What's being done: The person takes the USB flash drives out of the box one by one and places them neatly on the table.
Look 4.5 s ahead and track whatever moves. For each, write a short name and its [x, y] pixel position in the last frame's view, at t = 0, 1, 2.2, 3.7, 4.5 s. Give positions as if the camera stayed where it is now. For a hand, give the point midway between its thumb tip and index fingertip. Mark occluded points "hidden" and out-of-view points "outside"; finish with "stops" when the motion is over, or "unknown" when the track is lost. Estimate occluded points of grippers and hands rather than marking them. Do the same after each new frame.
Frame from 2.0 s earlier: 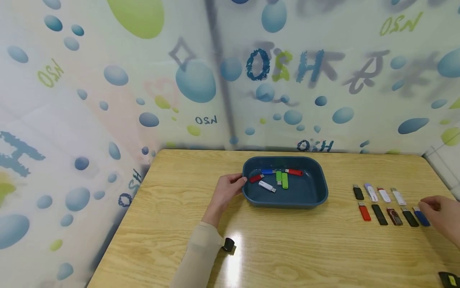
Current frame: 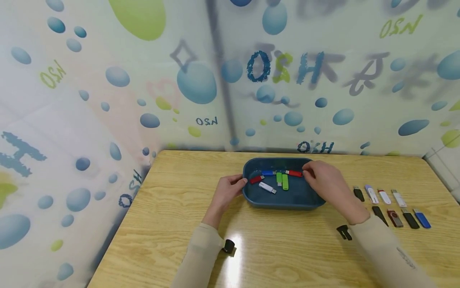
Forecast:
red USB flash drive: [294, 173] [290, 172] hidden [316, 172] [356, 171]
right hand: [300, 173] [286, 174] [289, 179] [310, 177] [349, 175]

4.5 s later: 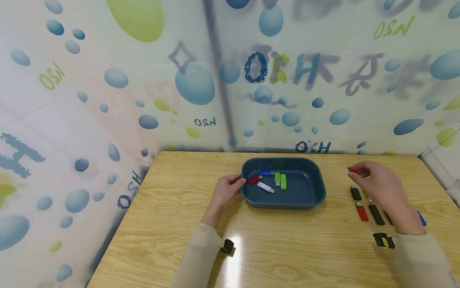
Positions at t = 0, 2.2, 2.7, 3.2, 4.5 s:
red USB flash drive: [352, 170] hidden hidden [406, 196] [406, 196]

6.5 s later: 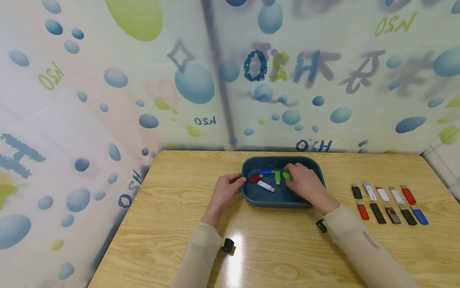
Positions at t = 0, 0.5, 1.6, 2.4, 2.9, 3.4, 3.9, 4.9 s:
green capped USB flash drive: [287, 175] [306, 179] [366, 209] [373, 230] [371, 233] [371, 233] [373, 239] [373, 239]
right hand: [283, 176] [299, 179] [359, 209] [366, 230] [364, 232] [364, 232] [366, 222] [280, 185]

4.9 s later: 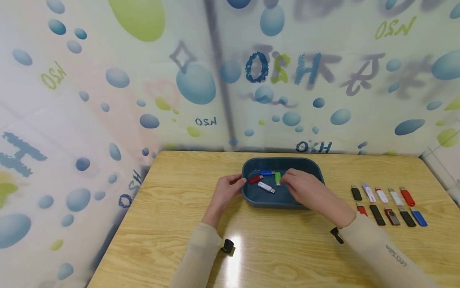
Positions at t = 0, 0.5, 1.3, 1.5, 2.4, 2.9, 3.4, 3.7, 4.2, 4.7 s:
green USB flash drive with metal plug: [277, 178] [278, 181] [278, 183] [278, 184] [295, 182] [316, 186] [340, 193] [352, 196] [374, 204] [392, 216]
right hand: [281, 186] [273, 182] [274, 186] [274, 185] [288, 185] [306, 189] [330, 196] [344, 198] [366, 208] [384, 218]

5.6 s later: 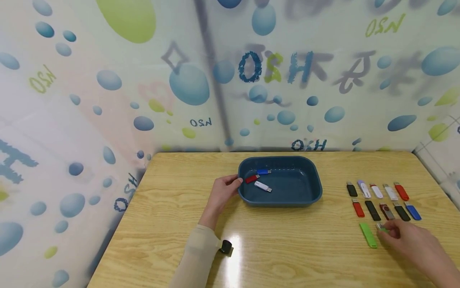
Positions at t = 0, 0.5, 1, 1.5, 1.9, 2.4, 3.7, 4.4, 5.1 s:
right hand: [380, 233] [379, 237] [380, 238] [377, 222] [356, 206] [321, 196] [266, 187] [260, 187] [257, 191]

